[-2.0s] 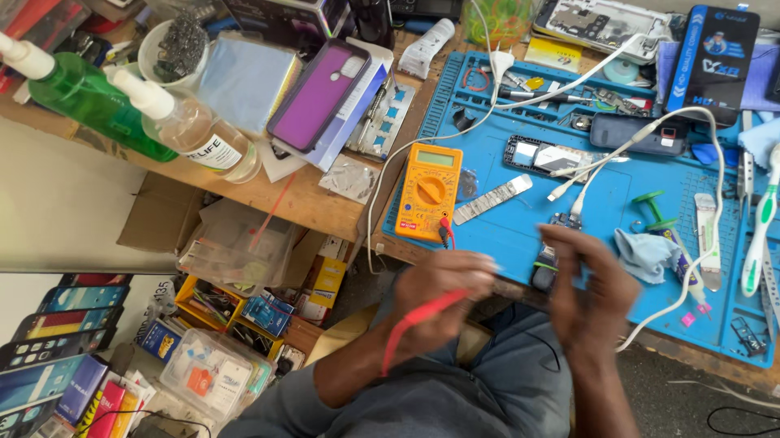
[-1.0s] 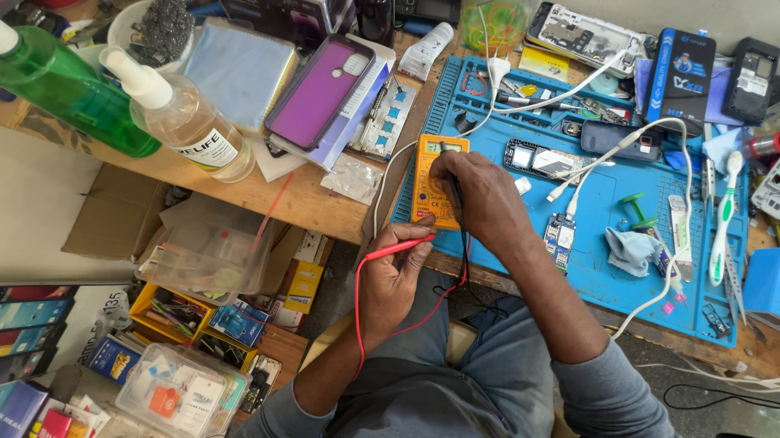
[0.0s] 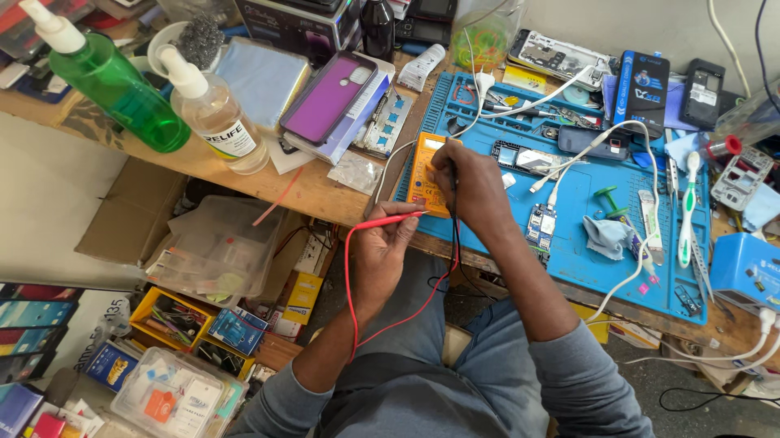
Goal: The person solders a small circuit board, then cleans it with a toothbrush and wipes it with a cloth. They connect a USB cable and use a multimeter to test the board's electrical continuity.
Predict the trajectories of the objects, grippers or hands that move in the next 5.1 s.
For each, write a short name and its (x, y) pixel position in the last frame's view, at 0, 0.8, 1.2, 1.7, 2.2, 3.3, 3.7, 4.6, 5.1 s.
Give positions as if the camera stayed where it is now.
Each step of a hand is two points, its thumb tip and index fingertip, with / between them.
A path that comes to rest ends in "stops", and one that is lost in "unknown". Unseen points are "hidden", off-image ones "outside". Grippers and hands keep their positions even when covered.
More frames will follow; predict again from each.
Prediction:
orange digital multimeter: (428, 175) (434, 174) (425, 198) (433, 208) (421, 203) (431, 211) (429, 205) (426, 189) (425, 193)
red test probe: (392, 220) (359, 236) (374, 209) (384, 231) (370, 230) (383, 237) (379, 230) (399, 192) (404, 290)
black test probe: (452, 178) (460, 190) (459, 213) (477, 215) (476, 228) (456, 218) (497, 228) (461, 225) (558, 276)
left hand: (414, 218)/(415, 211) (378, 222)/(394, 227) (410, 206)/(417, 195) (424, 218)/(423, 212) (404, 204)/(417, 216) (410, 215)/(431, 215) (405, 208)/(425, 209) (407, 185)/(408, 157) (463, 271)/(450, 270)
right hand: (434, 168)/(442, 159) (445, 188)/(453, 176) (438, 209)/(448, 200) (433, 220)/(447, 191) (434, 219)/(454, 201) (439, 225)/(441, 221) (451, 228)/(473, 213) (429, 223)/(450, 206) (579, 281)/(559, 258)

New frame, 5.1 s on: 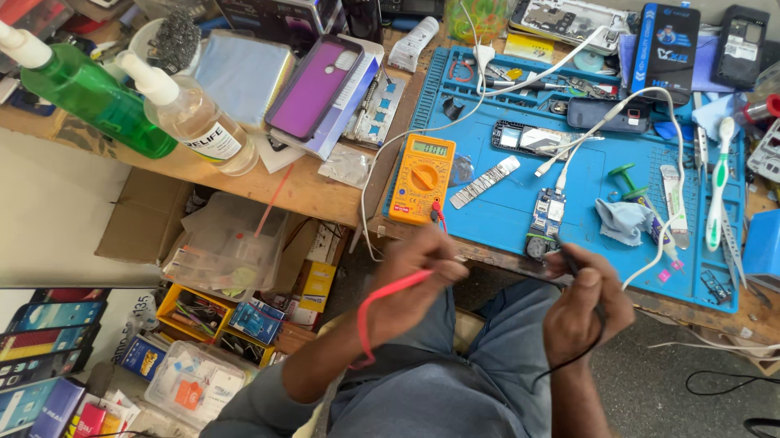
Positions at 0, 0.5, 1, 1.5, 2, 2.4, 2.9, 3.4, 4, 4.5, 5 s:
red test probe: (405, 283) (492, 235) (505, 206) (504, 203) (510, 202) (512, 201) (516, 206) (517, 221) (520, 226) stops
black test probe: (570, 262) (614, 225) (589, 216) (586, 215) (585, 213) (587, 213) (590, 228) (579, 241) (572, 251) stops
left hand: (465, 263)/(453, 261) (531, 241)/(534, 226) (527, 210)/(520, 202) (525, 209)/(515, 201) (526, 207)/(519, 197) (526, 206)/(520, 197) (535, 207)/(529, 197) (536, 219)/(537, 208) stops
right hand: (593, 267)/(572, 242) (602, 219)/(600, 211) (569, 209)/(568, 206) (565, 209)/(564, 207) (566, 205)/(564, 205) (568, 205)/(567, 203) (574, 221)/(580, 208) (562, 231)/(570, 216) (557, 236)/(564, 218) stops

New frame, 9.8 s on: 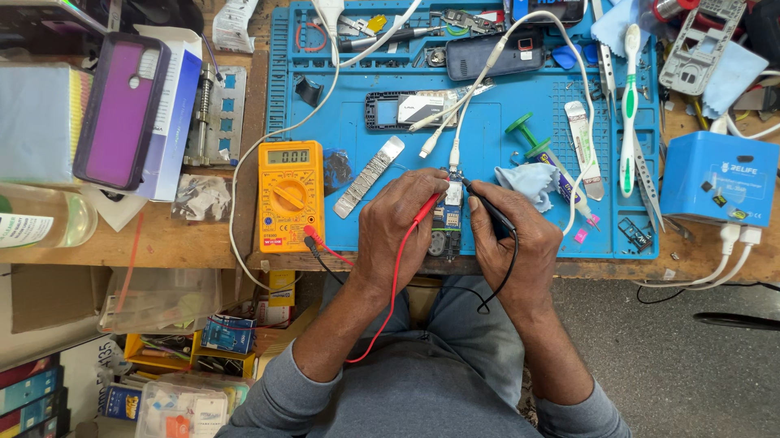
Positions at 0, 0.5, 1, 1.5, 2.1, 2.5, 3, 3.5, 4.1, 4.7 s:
red test probe: (428, 207) (430, 207) (432, 206) (440, 203) (436, 206) (433, 200) (419, 200) (371, 235) (372, 165) (394, 186)
black test probe: (494, 213) (492, 215) (490, 213) (490, 205) (490, 202) (496, 203) (483, 208) (464, 166) (445, 122) (504, 149)
white multi-head USB cable: (496, 54) (496, 54) (496, 54) (496, 54) (496, 54) (496, 54) (496, 54) (496, 54) (506, 36) (532, 46)
left hand: (440, 195)/(443, 185) (441, 196)/(445, 184) (444, 195)/(449, 182) (437, 193)/(449, 174) (438, 191)/(450, 172) (441, 189)/(446, 176) (428, 192)/(444, 175) (416, 207)/(420, 200) (407, 170)/(414, 146) (442, 183)/(442, 193)
right hand: (472, 201)/(478, 184) (472, 202)/(476, 183) (470, 202)/(474, 182) (475, 196)/(477, 184) (475, 192)/(477, 176) (476, 192)/(481, 174) (469, 195)/(474, 175) (540, 241)/(542, 228) (451, 107)/(467, 80) (447, 152)/(473, 140)

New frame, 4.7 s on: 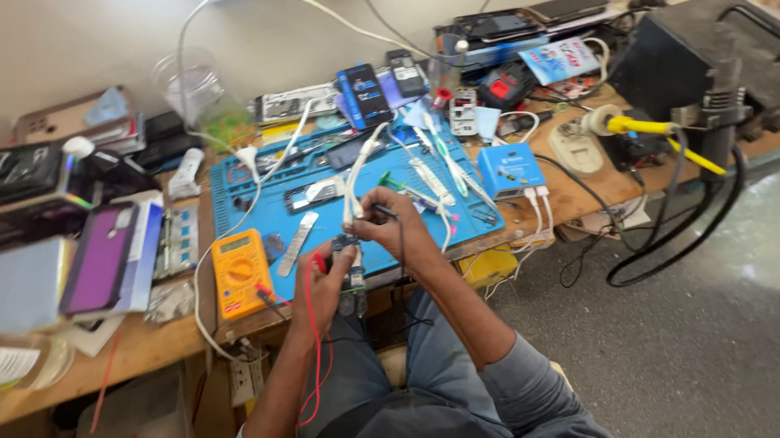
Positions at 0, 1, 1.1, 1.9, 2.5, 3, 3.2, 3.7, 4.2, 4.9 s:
red test probe: (318, 263) (317, 237) (319, 237) (320, 251) (311, 252) (305, 251) (293, 257) (295, 261) (298, 262) (443, 154)
black test probe: (385, 212) hidden hidden hidden (367, 206) (366, 202) (365, 201) (370, 220) (380, 230) (540, 228)
small phone circuit board: (350, 274) (341, 246) (342, 246) (346, 258) (341, 262) (339, 263) (330, 265) (332, 265) (334, 266) (458, 182)
white multi-head USB cable: (367, 148) (358, 157) (358, 157) (358, 157) (381, 156) (396, 122) (378, 156) (377, 171) stops
left hand: (352, 248)/(357, 257) (343, 228)/(356, 230) (344, 229)/(357, 230) (350, 240)/(357, 247) (341, 243)/(346, 250) (337, 243)/(342, 247) (328, 243)/(332, 243) (328, 246)/(333, 246) (329, 247)/(335, 249) (468, 165)/(474, 171)
right hand: (348, 227)/(363, 214) (344, 51)/outside (350, 46)/outside (373, 191)/(379, 200) (347, 212)/(352, 224) (352, 171)/(357, 180) (351, 214)/(358, 215) (371, 223)/(373, 208) (373, 231)/(377, 221) (526, 210)/(536, 209)

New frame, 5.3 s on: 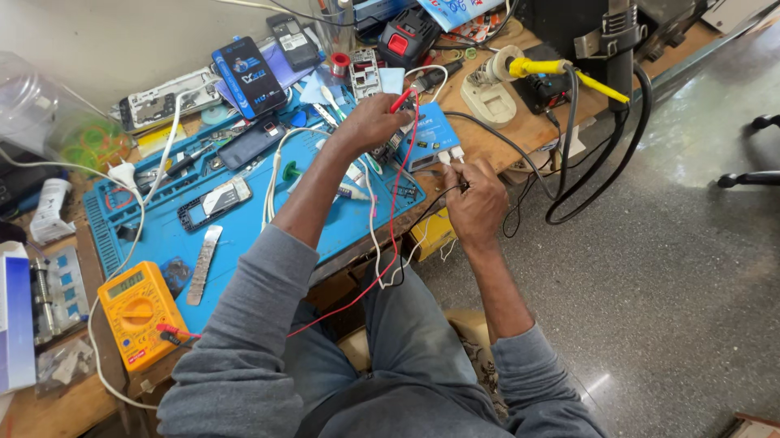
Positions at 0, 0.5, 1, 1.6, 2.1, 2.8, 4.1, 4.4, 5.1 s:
red test probe: (401, 100) (401, 100) (322, 274) (280, 279) (283, 288) (244, 311) (230, 288) (239, 284) (252, 282)
black test probe: (462, 184) (478, 177) (388, 222) (405, 246) (350, 278) (418, 253) hidden hidden hidden
small phone circuit board: (386, 146) (391, 145) (353, 283) (309, 267) (318, 276) (294, 298) (259, 264) (262, 260) (270, 261)
white tapered charger plug with cord: (123, 174) (123, 174) (123, 174) (123, 174) (123, 174) (123, 174) (123, 174) (123, 174) (151, 159)
white square charger adapter: hidden hidden hidden hidden hidden hidden hidden (25, 11) (106, 227)
left hand: (417, 114)/(403, 119) (414, 106)/(407, 108) (359, 258)/(373, 251) (311, 251)/(319, 255) (316, 257)/(317, 261) (282, 278)/(280, 279) (227, 246)/(233, 243) (237, 242)/(241, 240) (249, 240)/(255, 241)
right hand: (446, 166)/(453, 167) (461, 170)/(471, 160) (396, 224)/(378, 178) (367, 257)/(361, 241) (330, 285)/(336, 278) (389, 237)/(390, 228) unknown

